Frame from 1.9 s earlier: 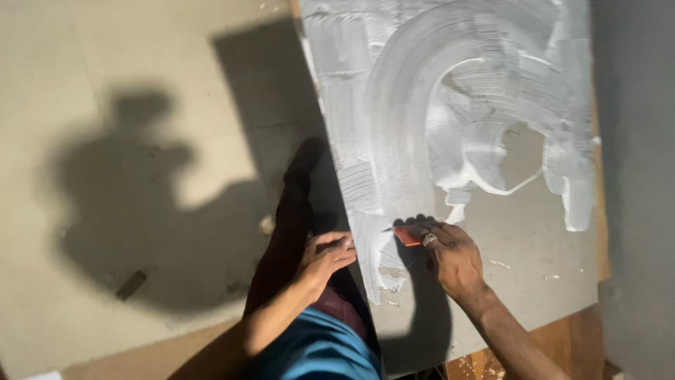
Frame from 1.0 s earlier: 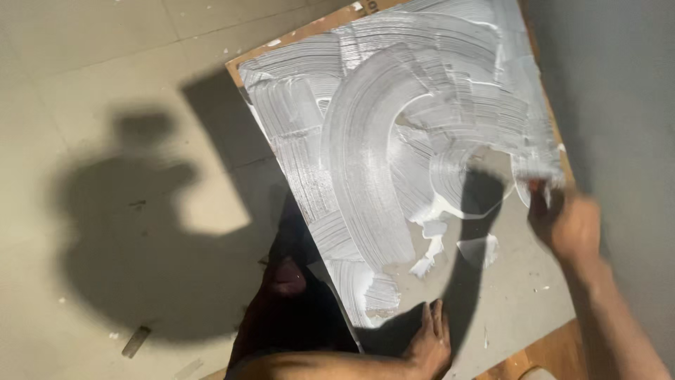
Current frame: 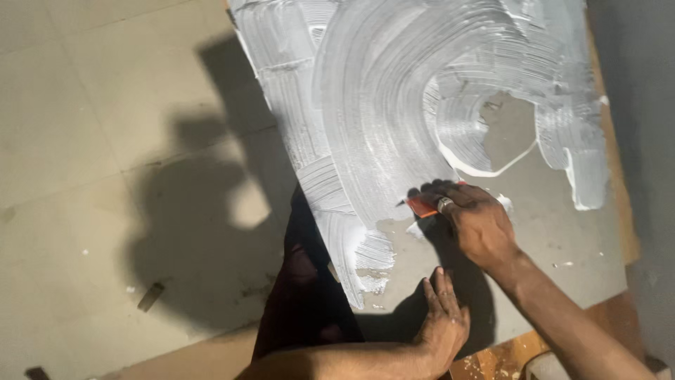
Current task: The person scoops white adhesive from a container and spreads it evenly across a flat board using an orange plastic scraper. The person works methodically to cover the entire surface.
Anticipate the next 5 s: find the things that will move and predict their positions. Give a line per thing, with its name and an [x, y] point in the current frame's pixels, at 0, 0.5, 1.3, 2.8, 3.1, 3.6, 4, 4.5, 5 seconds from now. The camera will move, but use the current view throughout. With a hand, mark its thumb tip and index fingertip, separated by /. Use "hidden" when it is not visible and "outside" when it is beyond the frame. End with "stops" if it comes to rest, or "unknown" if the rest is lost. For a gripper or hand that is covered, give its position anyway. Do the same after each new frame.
orange plastic scraper: [424, 206] [472, 30] [507, 175] [600, 10] outside [517, 52] [526, 158] [571, 238] [531, 172]
grey laminate sheet: [443, 142] [433, 154] [425, 142] [433, 142] [420, 141] [428, 139] [433, 133] [444, 136] [437, 135]
left hand: [453, 317]/[450, 291] [467, 306]/[457, 287] [465, 308]/[460, 281] [459, 296]/[455, 278] [460, 290]/[453, 276] [466, 294]/[455, 284] [457, 309]/[459, 281] [447, 307]/[458, 278] [450, 306]/[457, 277]
right hand: [447, 210]/[432, 197] [497, 39]/[495, 41] [535, 185]/[521, 173] [614, 29]/[608, 18] outside [532, 56]/[540, 54] [551, 157]/[533, 148] [592, 223]/[575, 210] [534, 178]/[531, 176]

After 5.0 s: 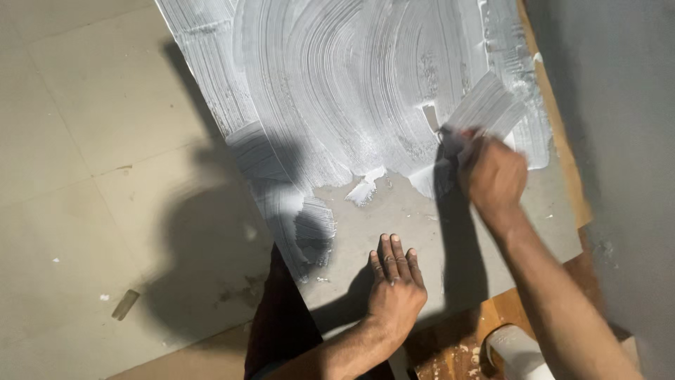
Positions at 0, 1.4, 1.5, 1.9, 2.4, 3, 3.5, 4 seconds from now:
orange plastic scraper: [470, 136] [519, 106] [510, 57] outside outside [527, 203] outside [393, 9]
grey laminate sheet: [380, 106] [375, 123] [381, 109] [375, 123] [374, 110] [367, 114] [383, 104] [384, 102]
left hand: [401, 281]/[407, 251] [399, 278]/[405, 252] [404, 275]/[405, 254] [408, 240]/[403, 227] [415, 260]/[410, 253] [409, 279]/[408, 255] [416, 248]/[402, 237] [419, 256]/[408, 246]
right hand: [473, 142]/[472, 141] [535, 116]/[527, 106] [527, 70]/[519, 60] outside outside [547, 201]/[543, 183] outside [413, 3]/outside

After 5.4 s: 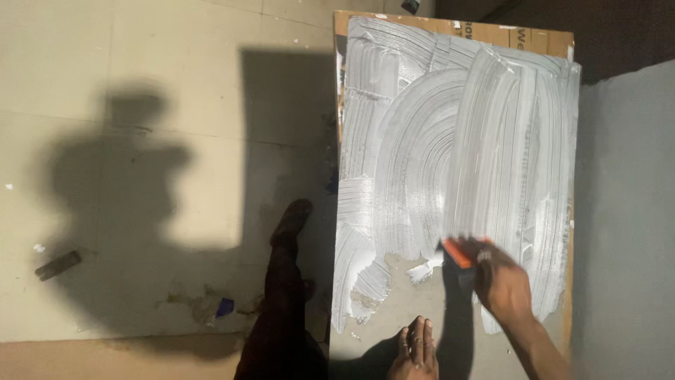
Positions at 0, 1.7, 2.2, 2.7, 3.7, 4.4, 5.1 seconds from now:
orange plastic scraper: [460, 251] [437, 195] hidden hidden [483, 222] [375, 304] [542, 224]
grey laminate sheet: [456, 195] [461, 187] hidden hidden [450, 214] [452, 200] [428, 193]
left hand: [434, 348]/[426, 333] [418, 319]/[409, 307] unknown
right hand: [482, 254]/[471, 244] [442, 214]/[435, 199] unknown

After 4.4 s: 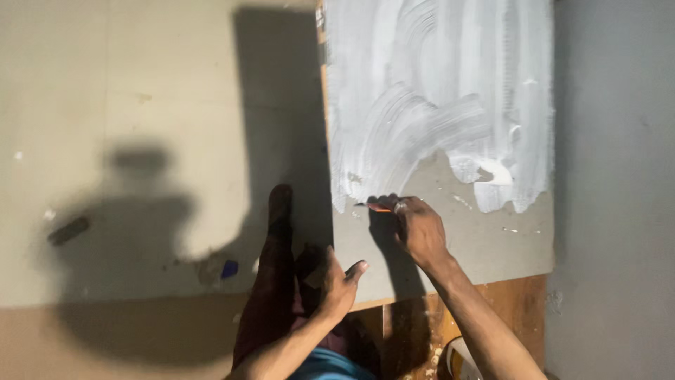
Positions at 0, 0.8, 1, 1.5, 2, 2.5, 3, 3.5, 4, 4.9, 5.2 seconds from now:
orange plastic scraper: [381, 208] [528, 121] [497, 153] [531, 220] [548, 215] [537, 213] [542, 207] [544, 218] [506, 258] [542, 231] [550, 249]
grey laminate sheet: [441, 111] [420, 114] [423, 120] [429, 127] [437, 133] [431, 126] [422, 136] [425, 134] [428, 124] [450, 147] [452, 149]
left hand: [366, 263]/[331, 246] [413, 281]/[442, 265] [432, 283]/[443, 271] [434, 282]/[451, 253] [448, 277]/[467, 248] [463, 264]/[471, 248] [454, 269]/[468, 251] [455, 269]/[469, 250] [453, 262]/[469, 242] [467, 252]/[475, 242] [472, 254]/[479, 245]
right hand: [404, 217]/[389, 197] [537, 117]/[528, 121] [512, 153]/[500, 153] [538, 234]/[530, 213] [564, 226]/[551, 215] [552, 221]/[546, 215] [553, 206]/[553, 208] [550, 215]/[542, 211] [509, 274]/[515, 247] [561, 241]/[548, 232] [568, 252]/[553, 241]

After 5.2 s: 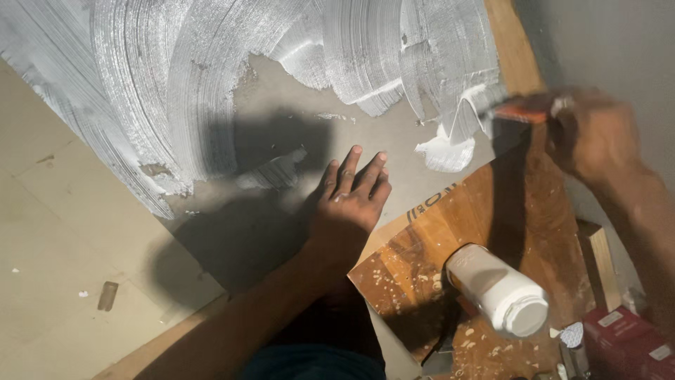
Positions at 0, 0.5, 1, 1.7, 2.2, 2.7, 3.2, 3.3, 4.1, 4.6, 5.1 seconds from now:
orange plastic scraper: [522, 112] [495, 104] [500, 73] [505, 145] [508, 108] [517, 130] [500, 104] [506, 135] [503, 142] [403, 171] [476, 190]
grey laminate sheet: [253, 47] [247, 39] [252, 52] [253, 53] [266, 76] [260, 75] [257, 83] [256, 83] [232, 54] [203, 16] outside
left hand: [375, 192]/[381, 174] [376, 189]/[381, 174] [373, 194]/[381, 175] [365, 202]/[380, 169] [369, 198]/[386, 169] [368, 197]/[387, 166] [370, 197]/[385, 168] [370, 195]/[385, 166] [361, 195]/[375, 165] [332, 211]/[353, 176] [308, 233]/[314, 209]
right hand: [551, 105]/[525, 97] [518, 106]/[504, 106] [528, 83]/[505, 75] [523, 167]/[501, 137] [536, 123]/[520, 107] [544, 139]/[522, 131] [525, 106]/[508, 100] [533, 127]/[511, 124] [506, 154]/[512, 150] [406, 199]/[419, 170] [466, 218]/[466, 198]

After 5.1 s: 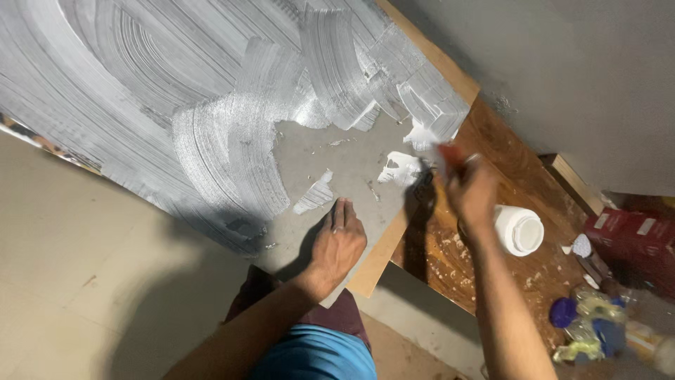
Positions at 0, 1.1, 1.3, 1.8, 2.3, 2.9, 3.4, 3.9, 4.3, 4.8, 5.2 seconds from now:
orange plastic scraper: [451, 155] [406, 178] [387, 196] [444, 129] [429, 168] [446, 173] [455, 142] [426, 167] [410, 192] [351, 238] [354, 251]
grey laminate sheet: [227, 90] [217, 91] [217, 82] [239, 87] [248, 101] [239, 108] [244, 111] [256, 122] [249, 126] [251, 129] [235, 112]
left hand: [353, 231]/[350, 213] [338, 254]/[344, 229] [337, 262]/[337, 242] [343, 280]/[338, 247] [335, 268]/[339, 237] [335, 260]/[335, 237] [334, 262]/[335, 238] [333, 261]/[333, 238] [323, 270]/[326, 245] [307, 275]/[314, 253] [304, 277]/[308, 256]
right hand: [454, 175]/[448, 163] [413, 196]/[404, 177] [395, 218]/[390, 189] [446, 149]/[441, 133] [440, 180]/[430, 173] [455, 168]/[441, 161] [469, 154]/[459, 146] [433, 178]/[433, 178] [410, 203]/[413, 205] [352, 259]/[350, 235] [366, 262]/[359, 246]

